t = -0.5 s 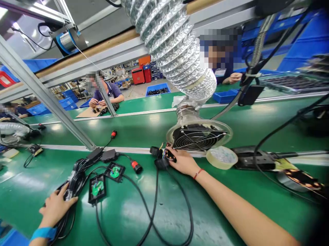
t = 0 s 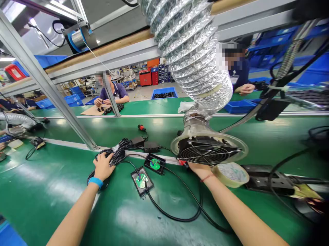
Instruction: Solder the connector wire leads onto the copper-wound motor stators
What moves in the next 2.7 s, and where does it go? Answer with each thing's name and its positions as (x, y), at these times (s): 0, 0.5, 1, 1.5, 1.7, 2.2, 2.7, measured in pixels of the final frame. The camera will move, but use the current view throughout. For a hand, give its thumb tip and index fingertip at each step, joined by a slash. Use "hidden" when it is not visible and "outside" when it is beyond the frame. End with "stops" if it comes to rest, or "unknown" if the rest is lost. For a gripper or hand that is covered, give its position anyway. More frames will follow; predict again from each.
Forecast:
bundled black power cables: (111, 159) (124, 133) stops
black box with green circuit board: (141, 180) (137, 160) (133, 148) (133, 143) (134, 140) (134, 136) (134, 136)
black box with green circuit board: (155, 164) (154, 154) (154, 154) hidden hidden hidden hidden
left hand: (113, 167)/(113, 156) (142, 145)/(143, 138) (153, 172)/(147, 158) unknown

